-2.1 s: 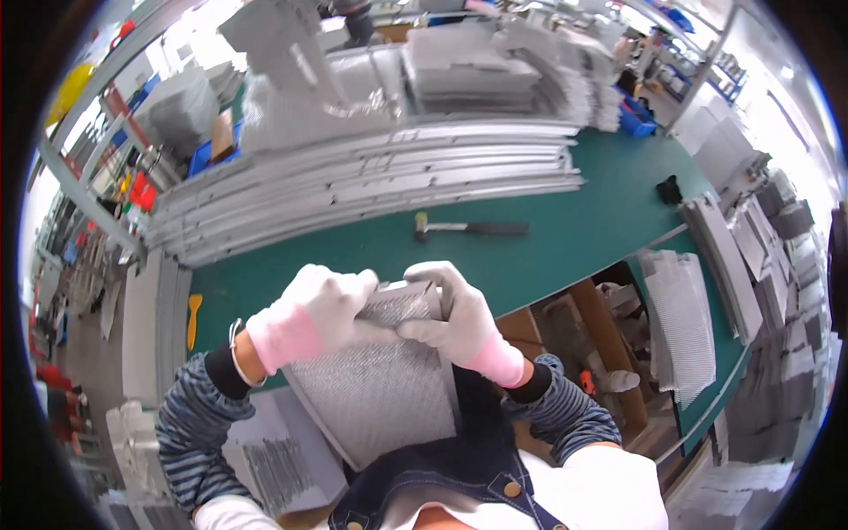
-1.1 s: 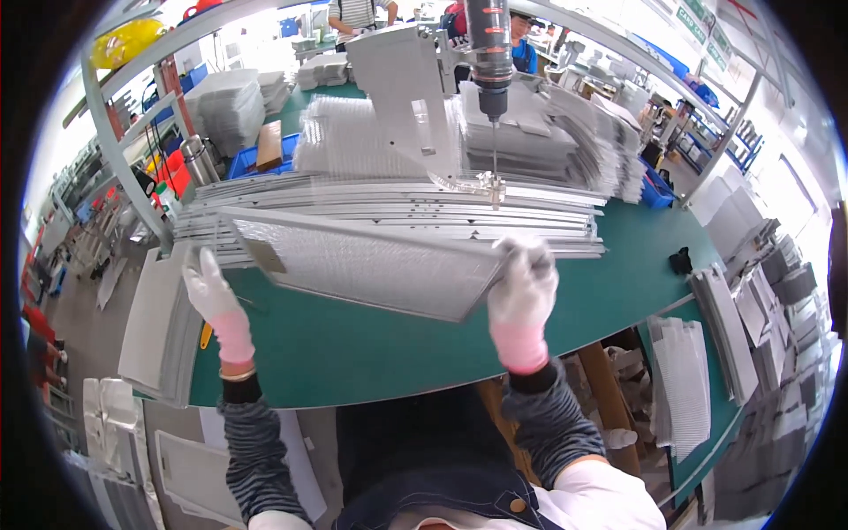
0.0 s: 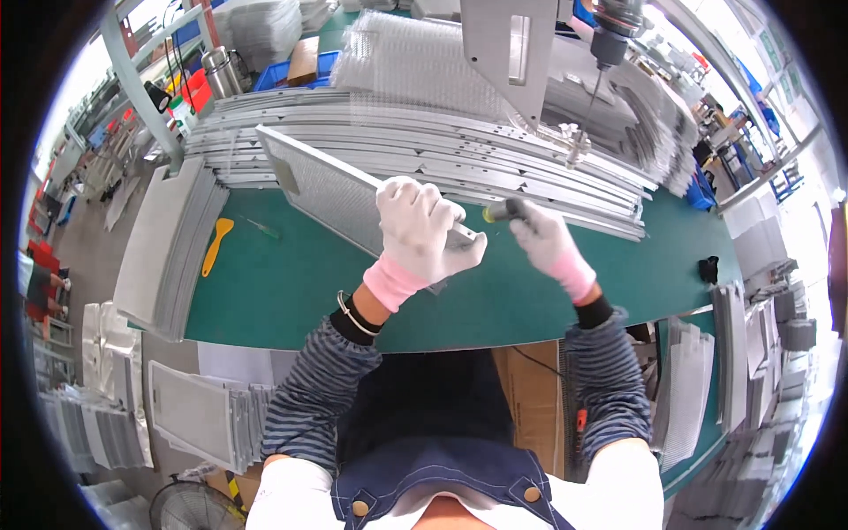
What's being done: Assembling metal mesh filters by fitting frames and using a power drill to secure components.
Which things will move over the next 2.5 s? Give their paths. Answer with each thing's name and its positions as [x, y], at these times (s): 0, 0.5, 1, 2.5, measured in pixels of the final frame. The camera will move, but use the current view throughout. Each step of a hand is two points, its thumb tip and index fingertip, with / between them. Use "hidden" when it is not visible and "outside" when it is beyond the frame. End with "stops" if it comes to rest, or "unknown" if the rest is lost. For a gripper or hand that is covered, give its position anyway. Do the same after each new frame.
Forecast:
small mallet with black handle: [517, 215] [504, 173] [541, 259] [552, 269]
orange and black power drill with screw feeder: [613, 26] [613, 26] [613, 26] [530, 28]
left hand: [472, 235]/[454, 220] [470, 233]/[454, 219] [467, 239]/[449, 227] [464, 247]/[476, 221]
right hand: [514, 223]/[500, 208] [522, 201]/[499, 188] [532, 263]/[532, 254] outside

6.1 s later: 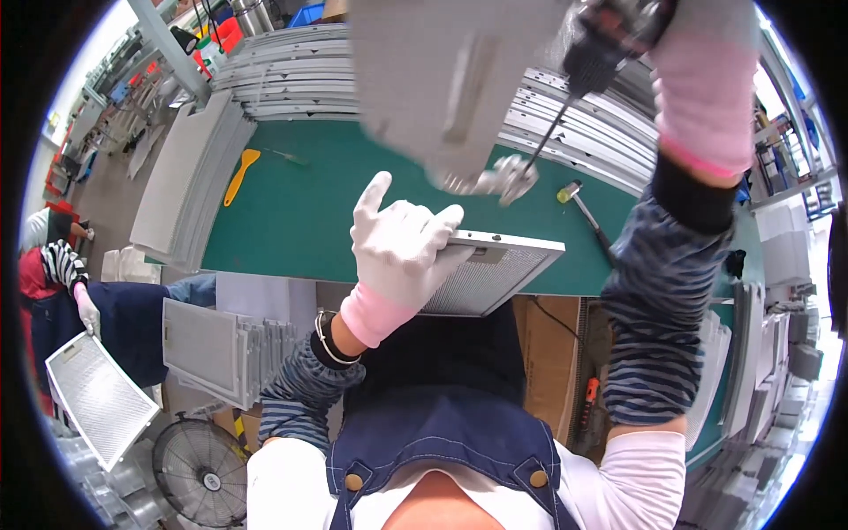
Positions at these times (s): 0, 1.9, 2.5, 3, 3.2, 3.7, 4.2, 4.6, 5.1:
framed metal mesh filter: [477, 272] [450, 301] [426, 231] [403, 196] [416, 189] [458, 131] [379, 116] [170, 379] [211, 354]
orange and black power drill with screw feeder: [616, 37] outside outside hidden hidden hidden hidden hidden hidden
left hand: [463, 247]/[457, 220] [457, 238]/[457, 232] [314, 185]/[317, 168] [288, 188]/[291, 168] [288, 182]/[277, 159] [358, 228]/[346, 205] [246, 258]/[248, 242] [188, 424]/[187, 412] [216, 406]/[222, 406]

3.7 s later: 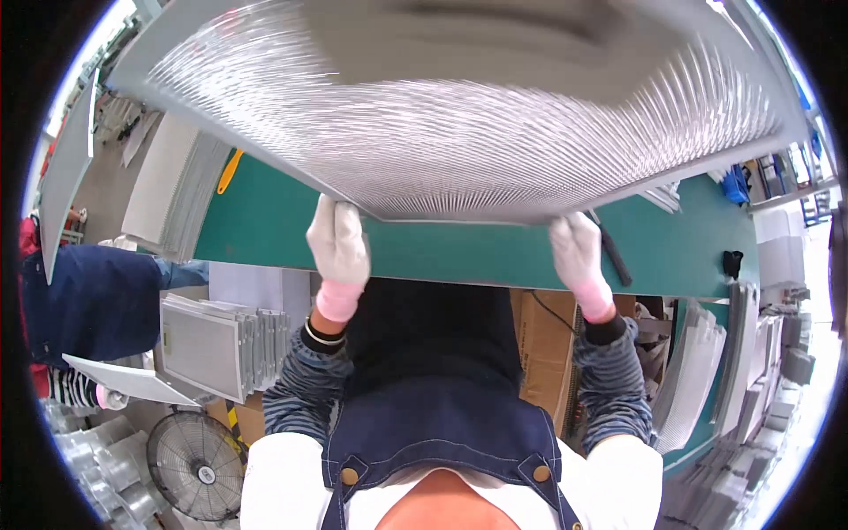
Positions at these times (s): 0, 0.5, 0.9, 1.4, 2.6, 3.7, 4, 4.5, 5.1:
framed metal mesh filter: [457, 119] [380, 102] [163, 374] [204, 347] [197, 340] stops
notched metal mesh sheet: hidden hidden [164, 170] [164, 170] [159, 182] [131, 105] [434, 217] [429, 226] [413, 224]
notched metal mesh sheet: hidden hidden hidden hidden outside [793, 162] [655, 258] [437, 225] hidden
left hand: [353, 217]/[341, 193] [239, 248]/[240, 232] [182, 420]/[181, 408] [210, 400]/[216, 400] [232, 90]/[216, 90] unknown
right hand: [550, 218]/[540, 207] [585, 211]/[590, 195] [595, 208]/[597, 194] [596, 210]/[599, 196] [568, 3]/outside [818, 193]/[825, 188] [754, 260]/[778, 225] [486, 237]/[484, 203] [579, 241]/[573, 224]

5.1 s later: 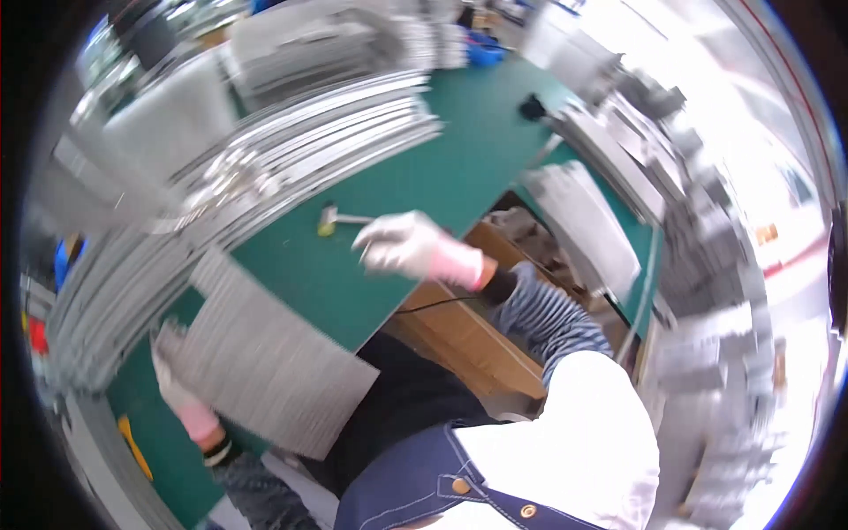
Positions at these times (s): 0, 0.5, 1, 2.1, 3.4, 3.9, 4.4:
notched metal mesh sheet: [272, 360] [268, 352] [287, 336] [237, 353] [288, 419] [291, 428] [306, 431]
notched metal mesh sheet: [590, 228] [607, 235] [466, 258] [225, 367] hidden hidden hidden
left hand: [160, 349]/[164, 322] [166, 335]/[169, 307] [165, 326]/[174, 304] [126, 369]/[121, 344] [255, 384]/[255, 370] [261, 379]/[260, 365] [278, 376]/[274, 365]
right hand: [392, 260]/[376, 248] [619, 251]/[625, 227] [605, 193]/[600, 166] [284, 365]/[268, 322] [400, 322]/[386, 312] [480, 291]/[489, 258] [477, 290]/[495, 264]

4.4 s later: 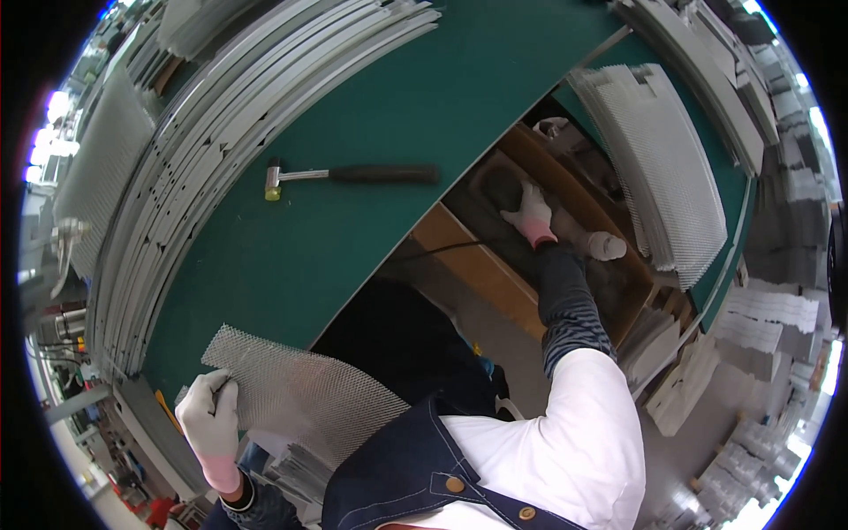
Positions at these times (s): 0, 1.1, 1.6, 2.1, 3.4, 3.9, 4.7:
notched metal mesh sheet: [302, 397] [287, 401] [294, 389] [298, 393] [278, 408] [285, 404] [285, 402]
bunch of grey-brown latch plates: [506, 192] [426, 90] [334, 109] stops
grey-brown latch plate: hidden hidden [223, 206] [215, 308] [228, 354] [232, 325] [234, 345]
left hand: [227, 387]/[222, 378] [241, 362]/[239, 356] [256, 338]/[232, 310] [263, 345]/[240, 305] [208, 370]/[209, 356] [202, 364]/[202, 348] [209, 361]/[206, 338]
right hand: [504, 214]/[525, 180] [401, 79]/[430, 48] [236, 204]/[226, 186] [218, 306]/[208, 295] [252, 360]/[250, 333] [252, 342]/[247, 331] [244, 334]/[236, 319]

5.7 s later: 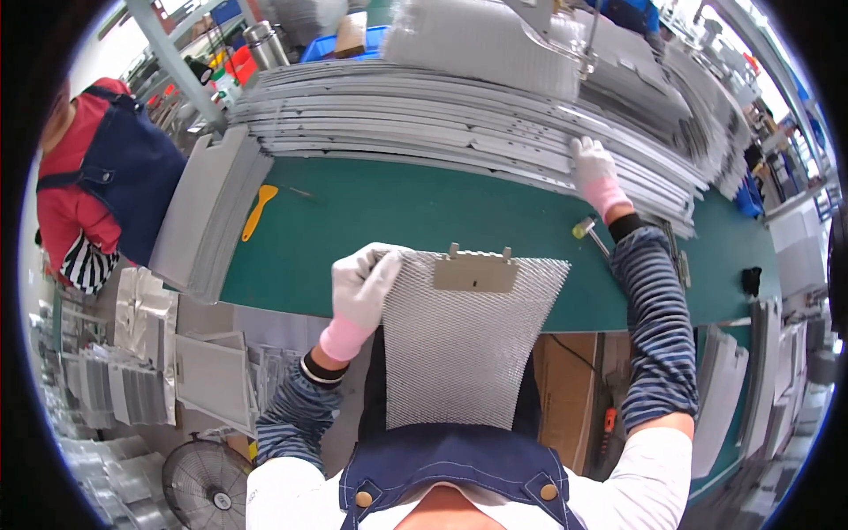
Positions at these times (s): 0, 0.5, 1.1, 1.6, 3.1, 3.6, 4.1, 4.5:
notched metal mesh sheet: [464, 338] [450, 332] [472, 337] [469, 344] [473, 358] [475, 363] [471, 348] [469, 340]
grey-brown latch plate: [474, 272] [467, 266] [498, 269] [497, 276] [475, 301] [506, 292] [507, 271] [492, 264]
long aluminium frame strip: hidden [448, 137] [432, 198] [336, 244] [383, 264] [343, 235] [357, 298] [368, 291]
left hand: [392, 255]/[405, 257] [410, 262]/[416, 237] [432, 263]/[440, 227] [413, 272]/[425, 237] [375, 268]/[382, 241] [411, 278]/[413, 260] [435, 258]/[427, 252] [401, 267]/[399, 247]
right hand: [573, 162]/[572, 146] [592, 150]/[589, 136] [697, 255]/[689, 252] [557, 246]/[532, 237] [580, 307]/[558, 288] [503, 288]/[500, 256] [507, 261]/[496, 228] [482, 254]/[472, 226]

